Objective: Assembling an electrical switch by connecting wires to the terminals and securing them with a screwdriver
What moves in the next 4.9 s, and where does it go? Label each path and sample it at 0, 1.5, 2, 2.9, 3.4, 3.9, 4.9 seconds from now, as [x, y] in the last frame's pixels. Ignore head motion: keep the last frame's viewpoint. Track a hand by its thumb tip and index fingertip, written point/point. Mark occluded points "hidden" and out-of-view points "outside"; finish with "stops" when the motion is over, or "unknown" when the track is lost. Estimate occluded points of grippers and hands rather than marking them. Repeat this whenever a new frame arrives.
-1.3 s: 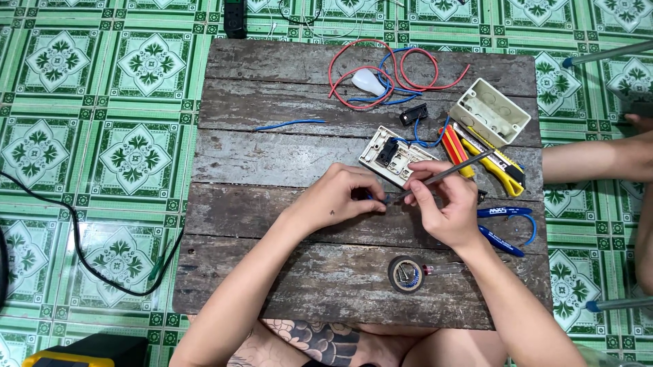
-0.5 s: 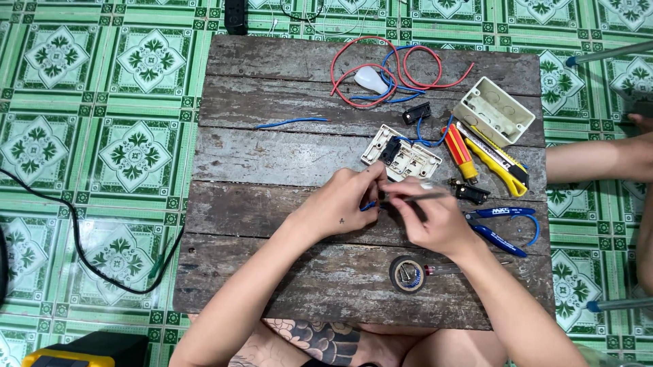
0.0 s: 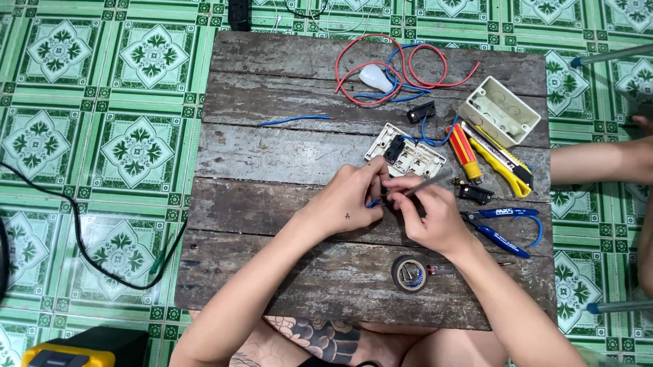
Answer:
thin metal screwdriver: [425, 183] [431, 189] [424, 189] [409, 192] [421, 186] [436, 188] [411, 181]
small black switch module: hidden [382, 192] hidden hidden hidden [380, 188] [357, 184]
right hand: [397, 193]/[385, 187] [394, 194]/[384, 194] [389, 195]/[381, 195] [386, 197]/[379, 198] [390, 196]/[382, 197] [406, 192]/[397, 194] [395, 208]/[391, 199]

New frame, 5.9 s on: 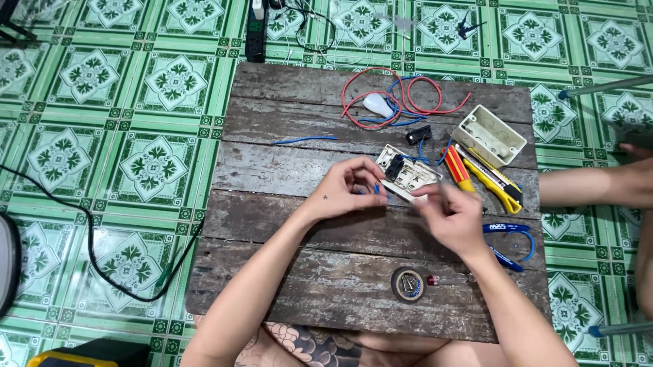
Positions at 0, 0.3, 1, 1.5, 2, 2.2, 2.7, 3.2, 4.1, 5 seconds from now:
thin metal screwdriver: [443, 194] [456, 193] [436, 199] [447, 193] [431, 190] [435, 190] [429, 199] [429, 199] [417, 193] [459, 189]
short blue wire: [377, 190] [385, 189] [407, 188] [419, 194] [408, 184] [415, 184] [407, 193] [403, 191] [409, 195] [400, 182]
small black switch module: [360, 189] hidden hidden hidden hidden hidden hidden hidden [373, 194] [366, 185]
left hand: [386, 201]/[384, 177] [389, 184]/[379, 173] [395, 190]/[393, 180] [406, 204]/[402, 178] [392, 190]/[394, 146] [391, 199]/[393, 153] [388, 198]/[391, 167] [389, 202]/[393, 160] [398, 195]/[399, 190] [391, 184]/[390, 182]
right hand: [417, 197]/[413, 195] [439, 186]/[425, 187] [408, 194]/[410, 190] [405, 195]/[409, 188] [408, 184]/[413, 180] [411, 185]/[416, 182] [407, 193]/[408, 188] [410, 193]/[407, 187] [407, 199]/[409, 192] [463, 184]/[441, 166]

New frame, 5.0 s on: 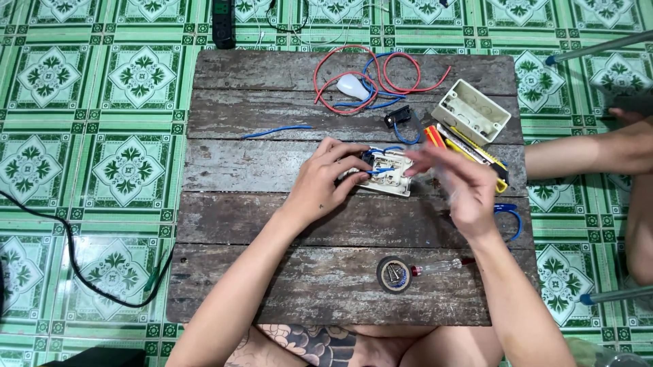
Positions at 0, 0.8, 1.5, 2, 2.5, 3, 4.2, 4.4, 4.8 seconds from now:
thin metal screwdriver: [439, 175] [401, 173] [383, 174] [380, 175] [379, 174] [376, 177] [375, 186] stops
short blue wire: [379, 171] [373, 160] [370, 164] [371, 166] [371, 166] [369, 163] [367, 176] [366, 182] [365, 186]
small black switch module: [343, 177] [332, 172] [326, 171] [326, 170] [326, 171] [325, 171] hidden hidden hidden
left hand: [369, 174]/[368, 172] [361, 166]/[363, 165] [355, 164]/[360, 161] [357, 166]/[363, 162] [356, 168]/[360, 164] [358, 166]/[359, 165] [351, 185]/[352, 183] stops
right hand: [443, 170]/[420, 152] [414, 180]/[414, 172] [396, 180]/[393, 176] [396, 180]/[391, 177] [395, 179]/[389, 175] [392, 182]/[387, 181] [387, 189]/[386, 190] [385, 190]/[385, 190] [382, 188]/[380, 183]

